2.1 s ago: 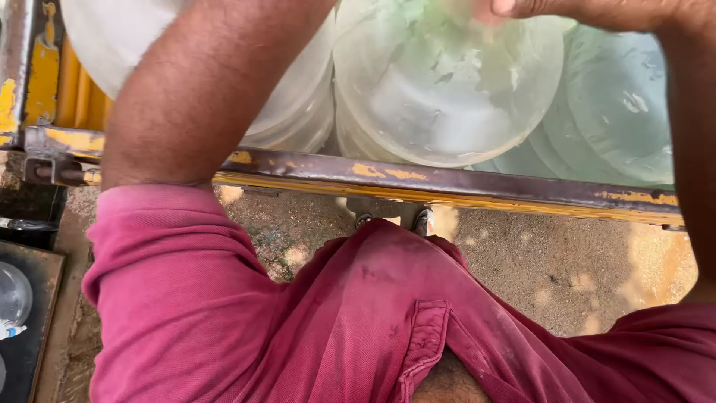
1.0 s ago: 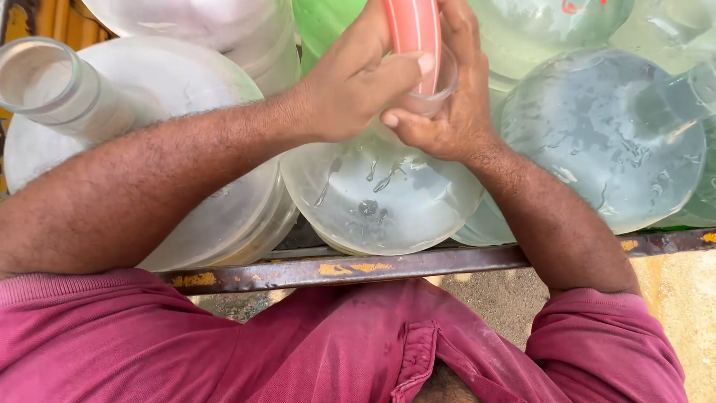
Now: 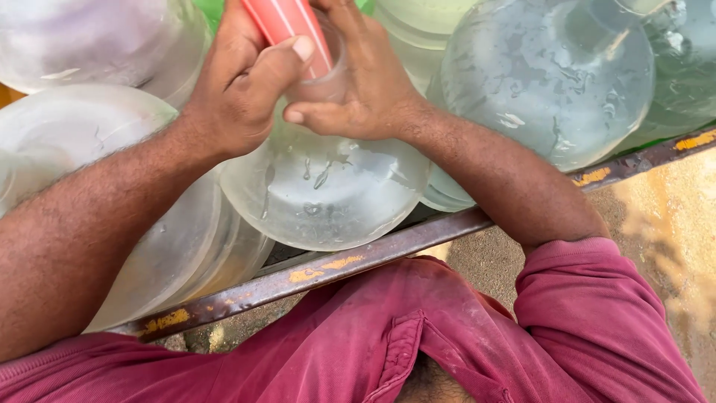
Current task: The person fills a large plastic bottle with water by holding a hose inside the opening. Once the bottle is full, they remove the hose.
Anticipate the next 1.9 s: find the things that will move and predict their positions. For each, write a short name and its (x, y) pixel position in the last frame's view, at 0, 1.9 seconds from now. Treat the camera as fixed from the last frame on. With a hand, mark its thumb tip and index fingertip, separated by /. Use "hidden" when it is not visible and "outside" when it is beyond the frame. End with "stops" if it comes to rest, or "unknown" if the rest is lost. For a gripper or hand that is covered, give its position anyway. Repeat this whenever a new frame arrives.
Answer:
pink hose with white stripes: (289, 25) (310, 53)
left hand: (301, 53)/(301, 9) (287, 32)/(298, 33)
right hand: (293, 111)/outside (304, 121)/(309, 20)

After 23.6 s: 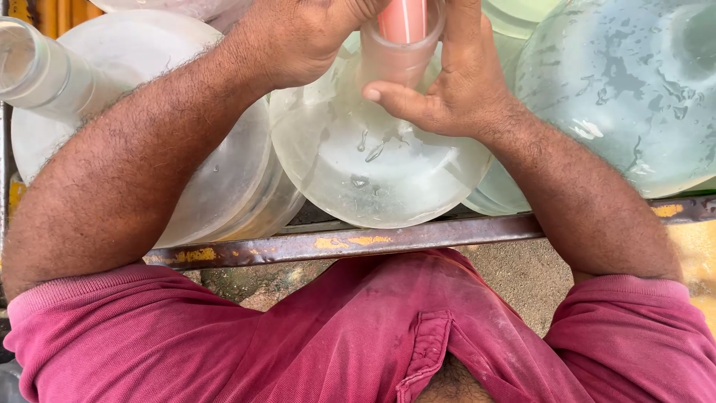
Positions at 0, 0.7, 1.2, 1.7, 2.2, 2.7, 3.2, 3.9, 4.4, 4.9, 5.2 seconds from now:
pink hose with white stripes: (403, 20) outside outside outside outside outside (394, 2) stops
left hand: outside/(391, 8) outside outside outside outside outside/(412, 0) outside outside outside outside outside
right hand: (371, 99)/outside (362, 97)/outside (363, 97)/outside (371, 93)/outside (369, 98)/(431, 17) (369, 99)/outside (364, 100)/outside (363, 99)/outside stops

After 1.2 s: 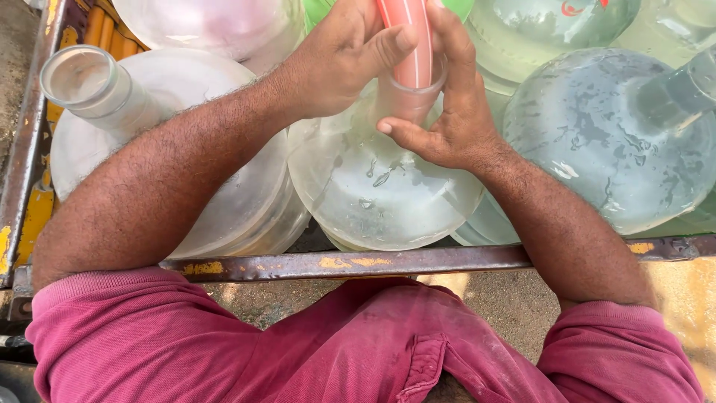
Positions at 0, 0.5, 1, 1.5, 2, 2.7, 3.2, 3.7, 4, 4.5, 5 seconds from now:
pink hose with white stripes: (411, 38) (418, 39) (418, 46) (420, 42) (416, 49) stops
left hand: (410, 37)/(427, 33) (416, 29)/(430, 42) (413, 35)/(431, 48) (418, 33)/(430, 49) (408, 35)/(416, 38) (409, 34)/(413, 44) (405, 37)/(416, 41) (406, 37)/(406, 45) (404, 36)/(406, 43) (404, 34)/(417, 39) (406, 34)/(412, 42)
right hand: (381, 124)/(446, 16) (388, 122)/(455, 39) (385, 126)/(444, 63) (387, 126)/(453, 48) (382, 127)/(441, 25) stops

